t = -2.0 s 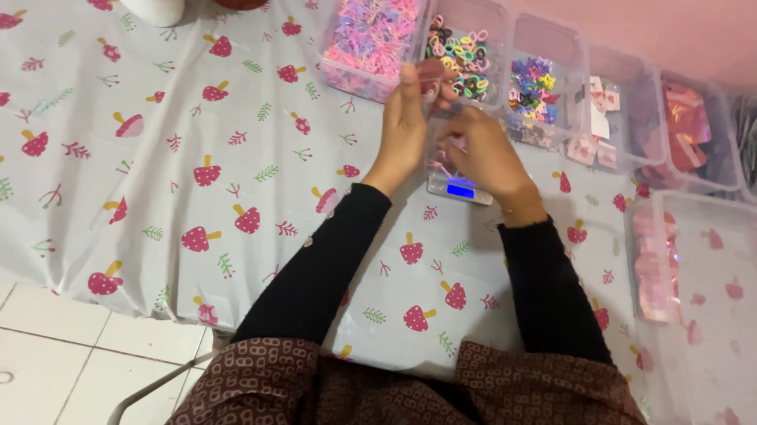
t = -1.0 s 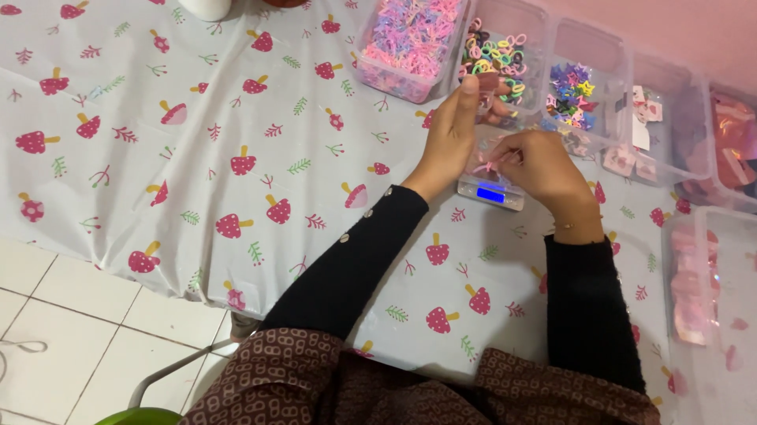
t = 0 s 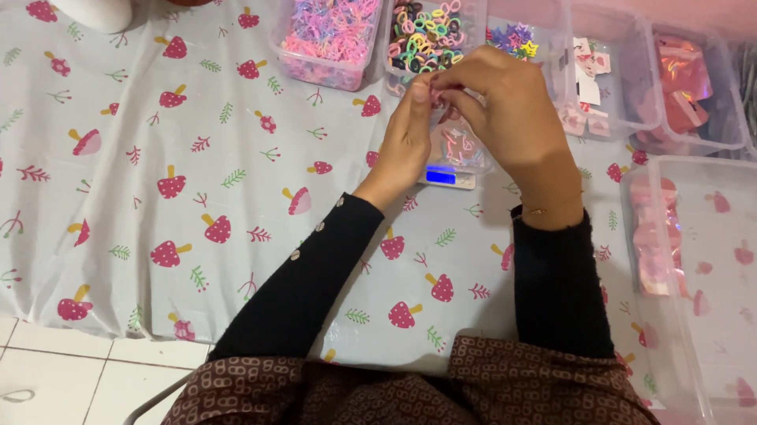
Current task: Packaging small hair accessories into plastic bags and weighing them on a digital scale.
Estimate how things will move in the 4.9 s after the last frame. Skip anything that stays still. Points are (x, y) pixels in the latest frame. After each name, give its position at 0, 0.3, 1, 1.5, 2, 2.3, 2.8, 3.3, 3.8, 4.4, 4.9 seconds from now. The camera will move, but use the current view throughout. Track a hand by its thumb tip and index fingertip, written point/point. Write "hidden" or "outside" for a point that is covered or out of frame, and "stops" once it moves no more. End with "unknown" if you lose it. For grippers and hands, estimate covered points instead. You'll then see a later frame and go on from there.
small pink plastic pouch: (436, 104) (438, 105) (439, 101) (426, 73) (421, 73) (423, 73) (421, 73) (417, 75) (410, 75) stops
left hand: (419, 90)/(451, 78) (417, 92)/(454, 84) (418, 92)/(464, 106) (413, 91)/(440, 67) (405, 86)/(440, 66) (404, 87)/(438, 64) (403, 87)/(441, 69) (398, 88)/(436, 73) (391, 91)/(423, 69) (391, 90)/(429, 73) (390, 89)/(429, 67)
right hand: (443, 96)/(437, 83) (440, 102)/(442, 81) (447, 120)/(444, 115) (494, 96)/(496, 85) (483, 139)/(488, 144) (494, 148)/(498, 152) (474, 156)/(477, 161) (461, 149)/(464, 155) (421, 167)/(418, 156) (441, 158)/(431, 152) (450, 144)/(438, 140)

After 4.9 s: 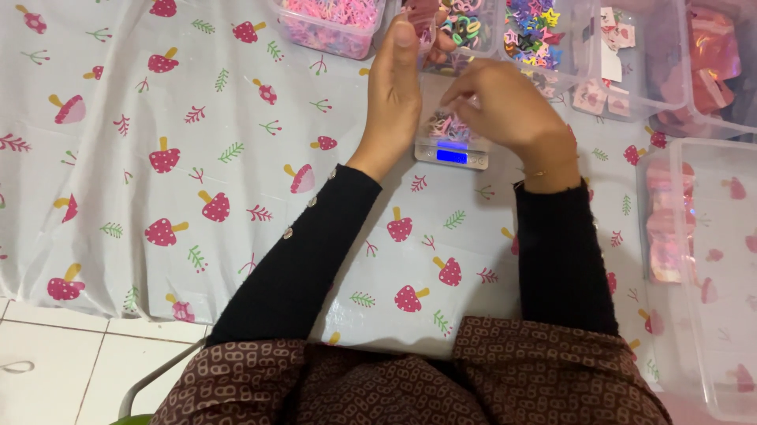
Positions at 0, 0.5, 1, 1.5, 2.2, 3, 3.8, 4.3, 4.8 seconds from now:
small pink plastic pouch: (421, 24) (421, 26) (460, 30) (455, 69) (453, 67) (454, 67) (422, 27) stops
pinch of pastel mini rubber bands: (450, 125) (440, 127) (489, 37) (459, 49) hidden hidden hidden hidden hidden
left hand: (400, 38)/(445, 14) (404, 38)/(446, 19) (447, 46)/(470, 19) (441, 49)/(474, 55) (434, 52)/(467, 54) (435, 52)/(474, 38) (396, 31)/(448, 24) (393, 29)/(445, 20) (390, 30)/(442, 21)
right hand: (462, 109)/(448, 104) (451, 133)/(447, 127) (500, 44)/(504, 30) (467, 54)/(456, 36) (465, 83)/(460, 49) (463, 81)/(461, 52) (476, 112)/(457, 113) (473, 119)/(458, 117) (420, 138)/(422, 114)

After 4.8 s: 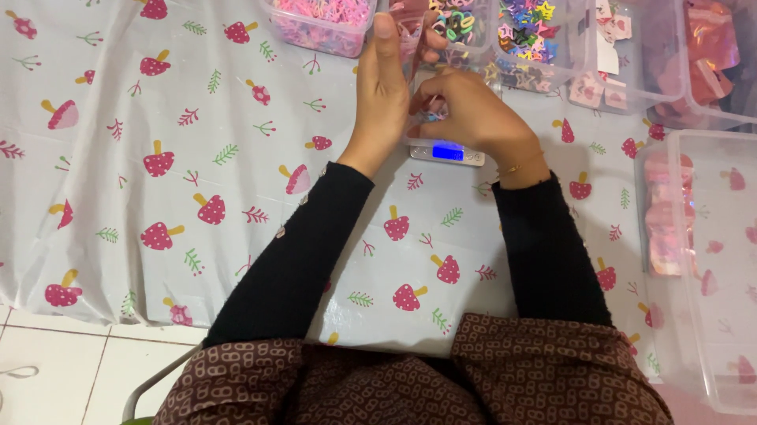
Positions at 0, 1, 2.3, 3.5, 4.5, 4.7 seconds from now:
small pink plastic pouch: (408, 26) (412, 29) (443, 56) (413, 29) stops
left hand: (380, 31)/(434, 21) (385, 34)/(439, 22) (418, 44)/(464, 52) (384, 31)/(440, 23) stops
right hand: (416, 138)/(417, 114) (444, 132)/(443, 109) (470, 51)/(451, 34) (423, 121)/(417, 99) (433, 135)/(459, 97) (431, 139)/(441, 109)

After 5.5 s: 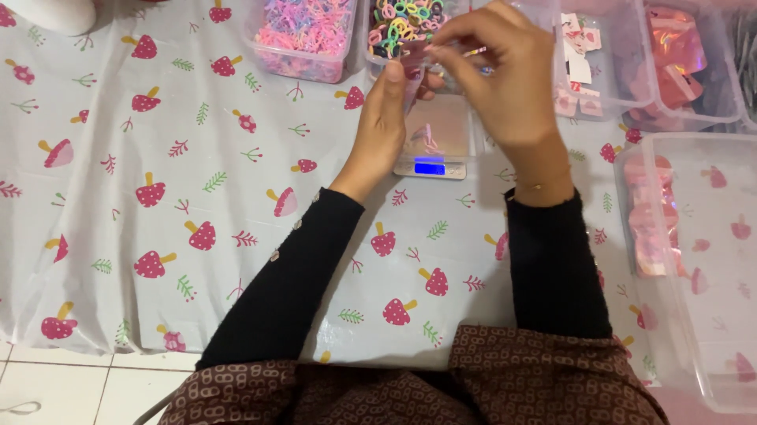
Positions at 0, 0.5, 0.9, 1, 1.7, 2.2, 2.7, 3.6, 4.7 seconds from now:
small pink plastic pouch: (414, 76) (412, 87) (412, 79) (415, 73) (423, 68) (424, 67) (402, 63) (390, 60) (405, 89)
pinch of pastel mini rubber bands: (427, 52) (412, 72) hidden hidden hidden hidden hidden hidden hidden
left hand: (392, 71)/(434, 66) (390, 76)/(432, 78) (393, 77)/(430, 71) (401, 80)/(431, 77) (408, 83)/(433, 63) (410, 83)/(434, 68) (377, 73)/(420, 63) (365, 69)/(411, 54) (380, 74)/(430, 80)
right hand: (430, 52)/(437, 43) (423, 78)/(420, 63) (430, 114)/(415, 93) (418, 113)/(414, 94) (425, 109)/(417, 93) (415, 110)/(418, 97) (425, 82)/(439, 73) (410, 152)/(417, 128) (407, 75)/(398, 58)

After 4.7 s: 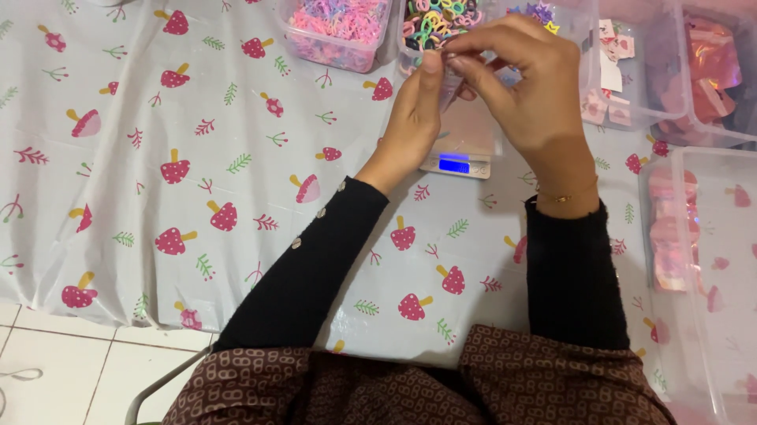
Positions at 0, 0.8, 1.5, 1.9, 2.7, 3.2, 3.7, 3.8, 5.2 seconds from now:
small pink plastic pouch: (450, 80) (457, 70) (438, 48) (434, 48) (431, 50) (446, 61) (451, 72) (452, 71) (470, 157)
left hand: (429, 62)/(475, 73) (438, 65)/(474, 76) (407, 49)/(463, 44) (404, 50)/(460, 42) (403, 49)/(458, 42) (419, 57)/(470, 59) (424, 62)/(470, 75) (425, 64)/(467, 64) (434, 126)/(502, 152)
right hand: (455, 66)/(449, 46) (450, 111)/(454, 98) (494, 140)/(475, 126) (449, 141)/(446, 128) (441, 135)/(437, 129) (480, 44)/(480, 32) (478, 66)/(460, 56) (470, 81)/(455, 67) (466, 170)/(488, 145)

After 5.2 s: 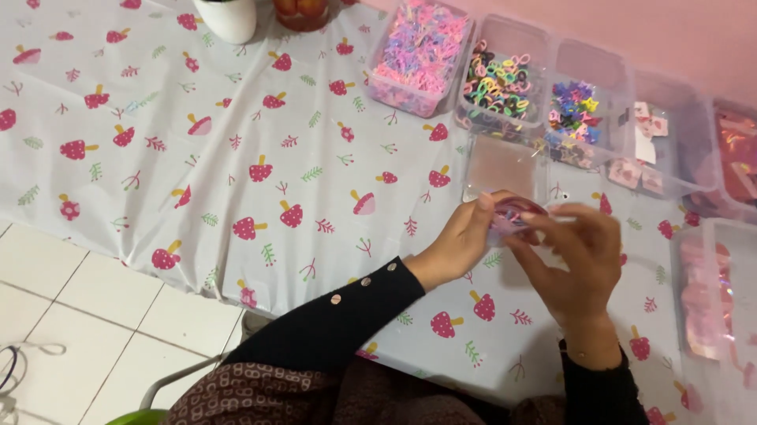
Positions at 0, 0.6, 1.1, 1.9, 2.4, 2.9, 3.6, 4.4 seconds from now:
small pink plastic pouch: (512, 220) (542, 229) (532, 237) (538, 244) (537, 239) (536, 239) (538, 244) (534, 252)
left hand: (485, 190)/(542, 219) (516, 228)/(538, 226) (513, 234)/(539, 234) (519, 237)/(546, 236) (525, 241)/(544, 231) (526, 243)/(538, 230) (526, 239)/(535, 229) (529, 240)/(532, 236)
right hand: (507, 231)/(529, 212) (528, 241)/(544, 234) (529, 245)/(537, 245) (528, 248)/(541, 247) (536, 248)/(545, 243) (535, 249)/(544, 246) (548, 248)/(586, 238) (547, 244)/(572, 249)

